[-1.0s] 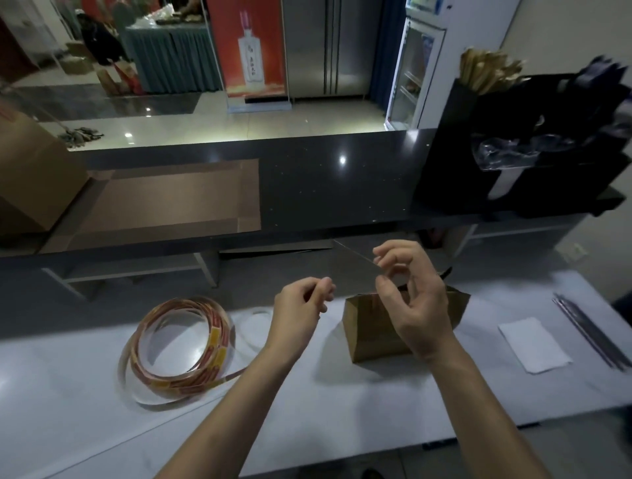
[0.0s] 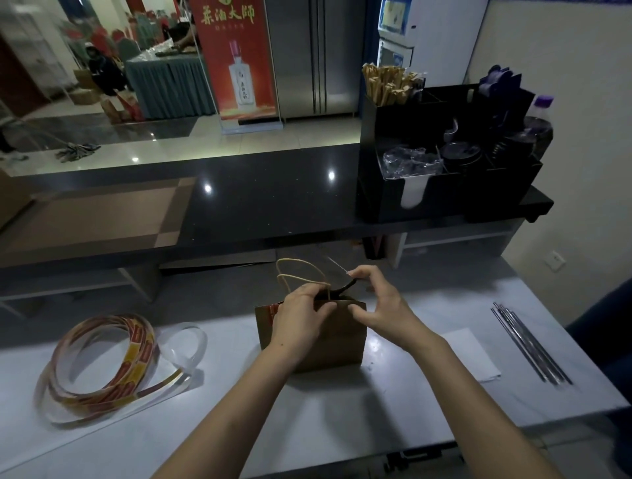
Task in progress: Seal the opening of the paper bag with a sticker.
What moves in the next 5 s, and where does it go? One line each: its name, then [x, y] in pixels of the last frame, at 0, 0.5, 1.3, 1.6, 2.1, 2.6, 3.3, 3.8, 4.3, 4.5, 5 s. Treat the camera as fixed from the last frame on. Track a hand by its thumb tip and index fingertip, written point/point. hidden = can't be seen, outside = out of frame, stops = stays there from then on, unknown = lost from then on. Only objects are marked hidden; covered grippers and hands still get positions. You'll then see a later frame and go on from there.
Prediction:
red and yellow sticker: [339, 266] [345, 263] [358, 279] [351, 295] [345, 299] [343, 295] [344, 302] stops
left hand: [333, 301]/[327, 281] [332, 298]/[329, 290] [330, 296]/[329, 292] [331, 297]/[329, 292] [331, 296]/[329, 290] [331, 297]/[328, 291] [332, 298]/[331, 293] [329, 301]/[326, 289] [273, 303]/[270, 301] [262, 309]/[260, 298] [260, 309]/[265, 310]
right hand: [350, 307]/[350, 277] [354, 300]/[355, 276] [370, 269]/[378, 265] [353, 286]/[357, 277] [345, 296]/[343, 281] [345, 298]/[342, 287] [342, 308]/[342, 301] [344, 316]/[344, 294] [353, 300]/[352, 290] [354, 299]/[350, 291] [354, 297]/[352, 299]

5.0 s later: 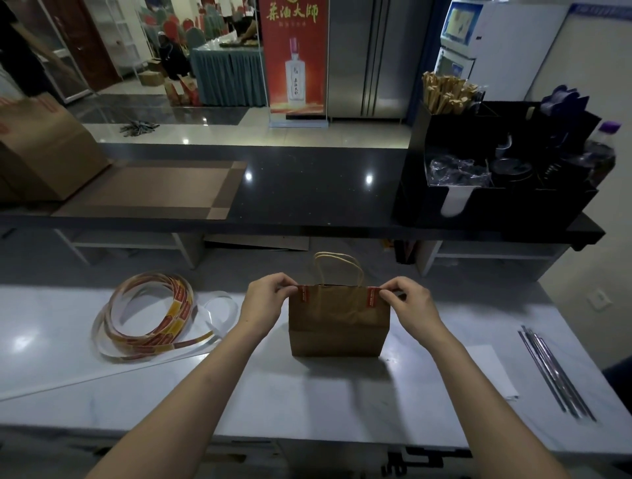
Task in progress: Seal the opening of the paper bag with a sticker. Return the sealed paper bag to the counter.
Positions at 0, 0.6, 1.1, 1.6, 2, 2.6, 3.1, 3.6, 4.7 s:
brown paper bag with handles: [339, 321] [265, 300] [160, 279] [98, 252] [82, 216] [70, 156] [42, 130] [55, 134] [48, 145]
red and yellow sticker: [372, 297] [303, 264] [199, 220] [142, 179] [115, 148] [87, 95] [44, 71] [60, 81] [54, 98]
left hand: [293, 287]/[297, 289] [209, 259]/[214, 260] [73, 237]/[78, 234] outside/[11, 230] [0, 209]/[17, 205] [13, 154]/[32, 147] [0, 129]/[18, 121] [17, 134]/[33, 125] [10, 142]/[24, 136]
right hand: [382, 292]/[380, 293] [314, 256]/[312, 258] [207, 206]/[204, 211] [142, 168]/[141, 175] [113, 137]/[113, 144] [100, 125]/[100, 118] [46, 126]/[70, 113] [69, 154]/[85, 122] [59, 166]/[76, 139]

